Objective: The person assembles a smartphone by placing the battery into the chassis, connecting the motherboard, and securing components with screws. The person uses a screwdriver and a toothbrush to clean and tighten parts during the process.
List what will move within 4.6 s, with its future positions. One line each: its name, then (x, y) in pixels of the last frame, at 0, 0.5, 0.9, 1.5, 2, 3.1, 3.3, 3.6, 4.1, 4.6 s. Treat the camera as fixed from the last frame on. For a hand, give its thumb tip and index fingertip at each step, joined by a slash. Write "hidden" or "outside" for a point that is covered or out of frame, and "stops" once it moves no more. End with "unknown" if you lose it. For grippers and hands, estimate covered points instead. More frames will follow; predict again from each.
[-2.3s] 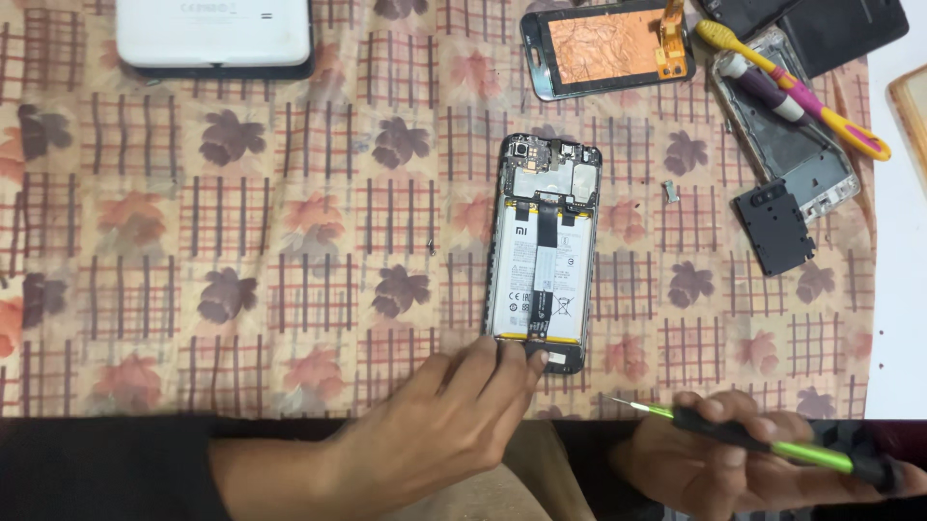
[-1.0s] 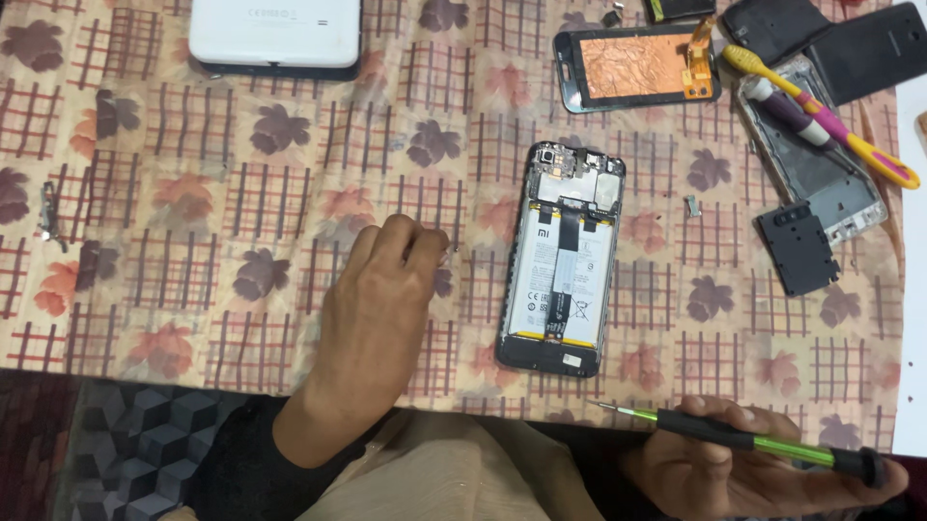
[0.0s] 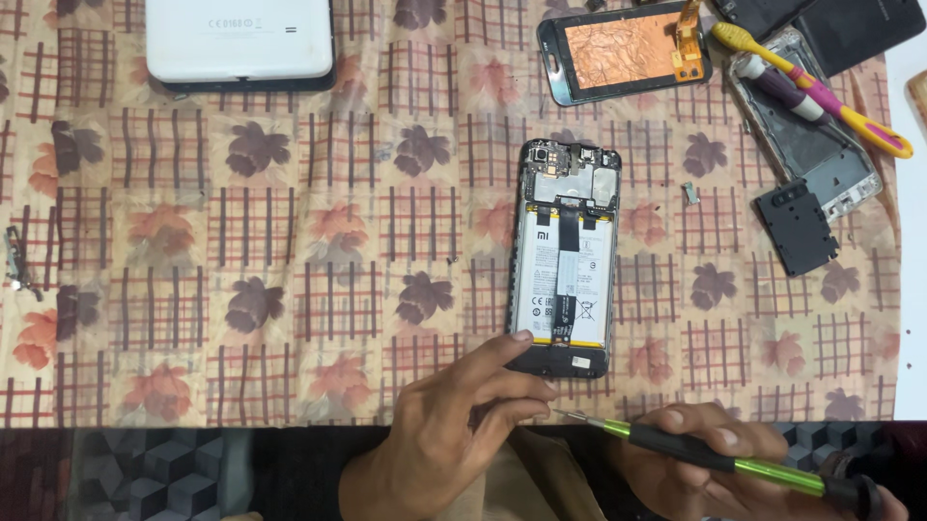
green and black screwdriver: (721, 462) (707, 463) (715, 470) (715, 431) (703, 427) (684, 392) (684, 393) (665, 405) (657, 429) (660, 407)
left hand: (537, 401)/(515, 334) (537, 400)/(526, 338) (544, 414)/(523, 327) (526, 412)/(474, 324) (523, 409)/(472, 322) (424, 314)/(444, 279) (424, 312)/(436, 279) (437, 314)/(445, 285) stops
right hand: (704, 447)/(832, 467) (669, 458)/(706, 432) (694, 476)/(711, 445) (688, 439)/(693, 399) (752, 425)/(678, 398) (757, 434)/(651, 377) (779, 418)/(667, 377) (734, 436)/(665, 369) (758, 440)/(629, 409) (745, 405)/(655, 371)

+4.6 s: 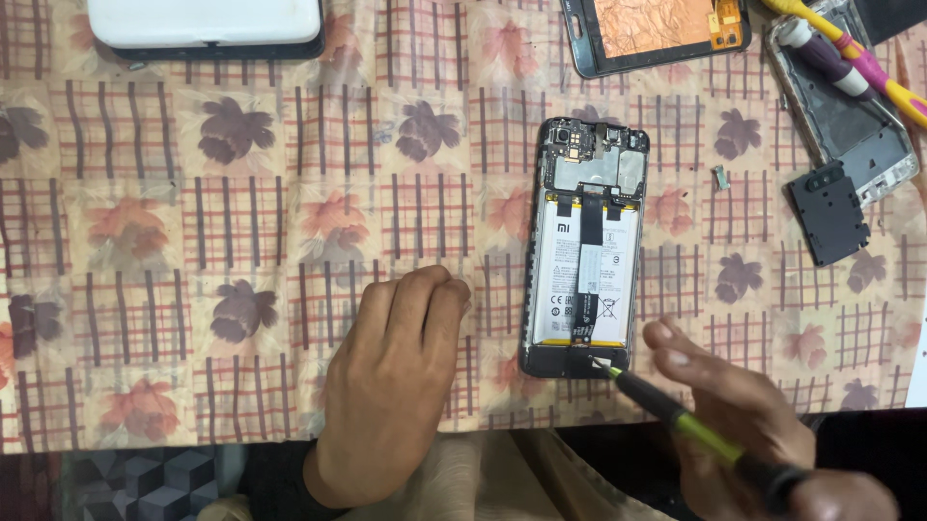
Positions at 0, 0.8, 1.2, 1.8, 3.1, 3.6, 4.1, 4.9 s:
green and black screwdriver: (690, 426) (706, 411) (701, 425) (704, 440) (692, 442) (697, 431) (703, 437) (718, 424)
left hand: (445, 317)/(454, 283) (449, 310)/(456, 282) (449, 311)/(457, 285) (455, 319)/(461, 290) (462, 323)/(462, 297) (465, 323)/(459, 300) (495, 340)/(479, 328) (579, 446)/(565, 435)
right hand: (793, 437)/(683, 381) (692, 415)/(683, 392) (732, 436)/(695, 359) (681, 439)/(720, 364) (694, 437)/(697, 416) (684, 455)/(775, 438) (716, 475)/(810, 469) (709, 447)/(821, 445)

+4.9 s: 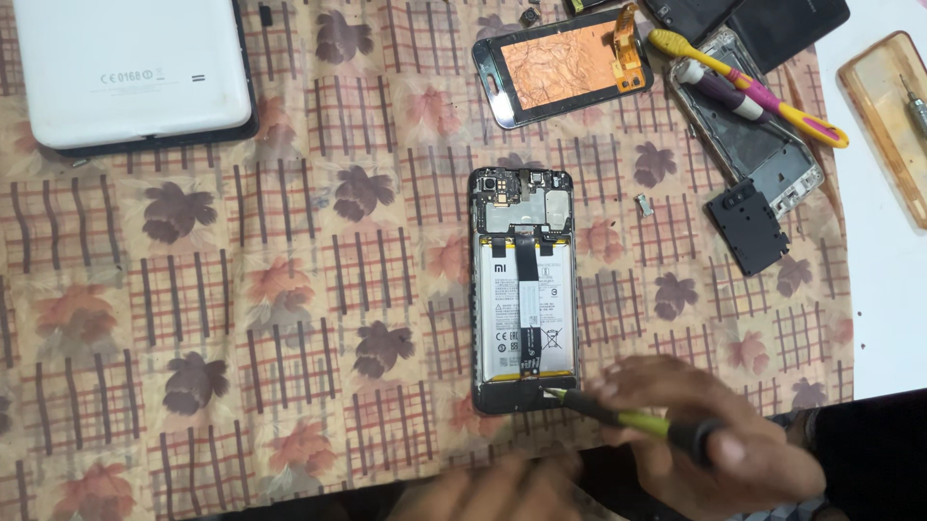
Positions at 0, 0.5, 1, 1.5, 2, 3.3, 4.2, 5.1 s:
green and black screwdriver: (632, 420) (613, 450) (618, 440) (617, 425) (617, 440) (620, 438) (704, 421) (691, 447)
left hand: (538, 468)/(525, 460) (540, 454)/(529, 465) (551, 444)/(546, 468) (547, 440)/(543, 464) (544, 440)/(540, 462) (544, 438)/(542, 459) (433, 491)/(423, 482) (537, 376)/(523, 355)
right hand: (633, 443)/(703, 420) (682, 451)/(603, 426) (661, 454)/(615, 410) (643, 420)/(602, 393) (617, 442)/(595, 409) (709, 445)/(602, 404) (684, 429)/(662, 378) (653, 412)/(618, 403)

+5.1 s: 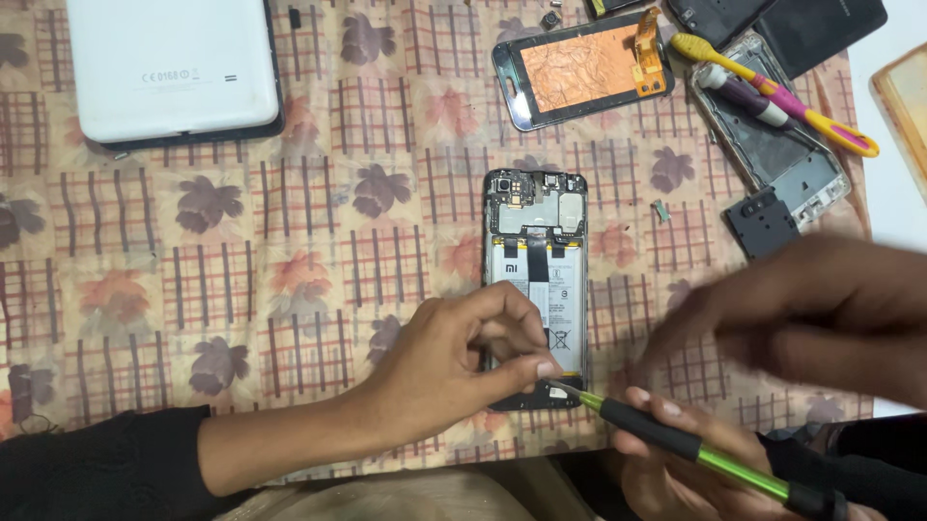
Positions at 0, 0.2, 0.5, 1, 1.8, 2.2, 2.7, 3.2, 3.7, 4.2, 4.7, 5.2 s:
green and black screwdriver: (700, 453) (712, 471) (706, 488) (699, 497) (700, 495) (706, 473) (823, 271) (686, 174) (644, 376) (618, 387) (597, 390) (597, 398)
left hand: (543, 370)/(530, 348) (544, 369)/(532, 347) (542, 363)/(530, 344) (548, 366)/(535, 346) (543, 369)/(534, 352) (534, 358)/(546, 339) (465, 312)/(467, 294) (421, 329)/(427, 299) (379, 310)/(409, 321) (390, 310)/(415, 318) (396, 322)/(421, 319) (403, 322)/(427, 304)
right hand: (663, 415)/(626, 404) (674, 435)/(646, 423) (686, 434)/(646, 439) (689, 445)/(647, 441) (706, 468)/(698, 436) (665, 472)/(685, 419) (722, 290)/(880, 253) (639, 200)/(803, 124) (738, 348)/(609, 378) (709, 375)/(590, 376) (687, 379)/(594, 385) (666, 403)/(580, 407)

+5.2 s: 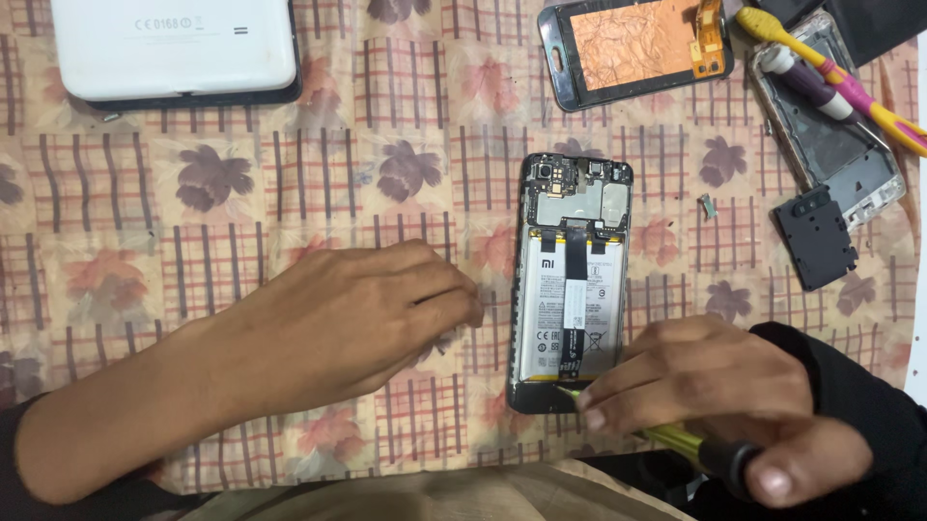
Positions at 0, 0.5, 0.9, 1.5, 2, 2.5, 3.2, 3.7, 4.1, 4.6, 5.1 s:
green and black screwdriver: (655, 433) (653, 414) (660, 418) (655, 423) (654, 430) (654, 429) (643, 414) (639, 384) (644, 412) (797, 257) (766, 252)
left hand: (430, 327)/(456, 308) (401, 333)/(431, 335) (457, 362)/(460, 345) (467, 355)/(472, 340) (468, 342)/(479, 335) (474, 355)/(468, 335) (572, 238)/(578, 209) (575, 244)/(571, 201) (572, 245)/(569, 217) (577, 246)/(578, 201) (573, 244)/(577, 203)
right hand: (746, 454)/(628, 434) (743, 447)/(617, 409) (750, 451)/(643, 428) (755, 461)/(682, 440) (735, 467)/(633, 431) (738, 453)/(627, 413) (709, 447)/(605, 386) (714, 426)/(591, 371) (734, 439)/(611, 400) (714, 278)/outside (694, 259)/outside

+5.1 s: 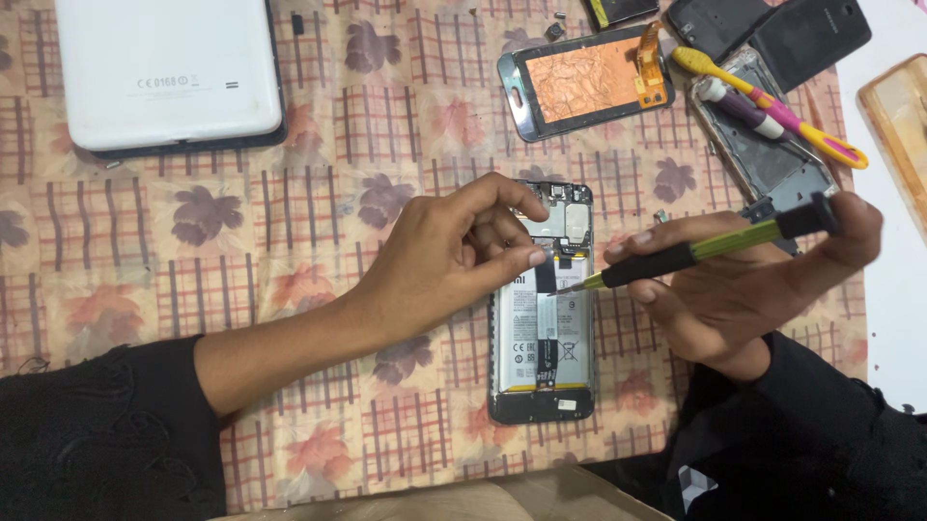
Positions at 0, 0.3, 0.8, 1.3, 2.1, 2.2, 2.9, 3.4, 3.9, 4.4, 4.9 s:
green and black screwdriver: (697, 250) (699, 275) (673, 282) (683, 296) (700, 317) (695, 333) (684, 338) (682, 344) (689, 421) (695, 416) (680, 438)
left hand: (534, 258)/(535, 222) (536, 256)/(534, 219) (530, 261)/(529, 225) (527, 253)/(531, 210) (539, 280)/(530, 245) (539, 284)/(527, 244) (540, 288)/(534, 246) (540, 291)/(539, 253) (531, 264)/(543, 250) (540, 337)/(547, 300) (520, 436)/(530, 361)
right hand: (643, 266)/(832, 211) (652, 278)/(827, 232) (623, 290)/(790, 252) (633, 289)/(810, 271) (653, 319)/(827, 336) (814, 339)/(647, 312) (644, 360)/(651, 315) (643, 363)/(653, 318) (734, 467)/(640, 412) (656, 408)/(806, 463) (640, 422)/(784, 478)

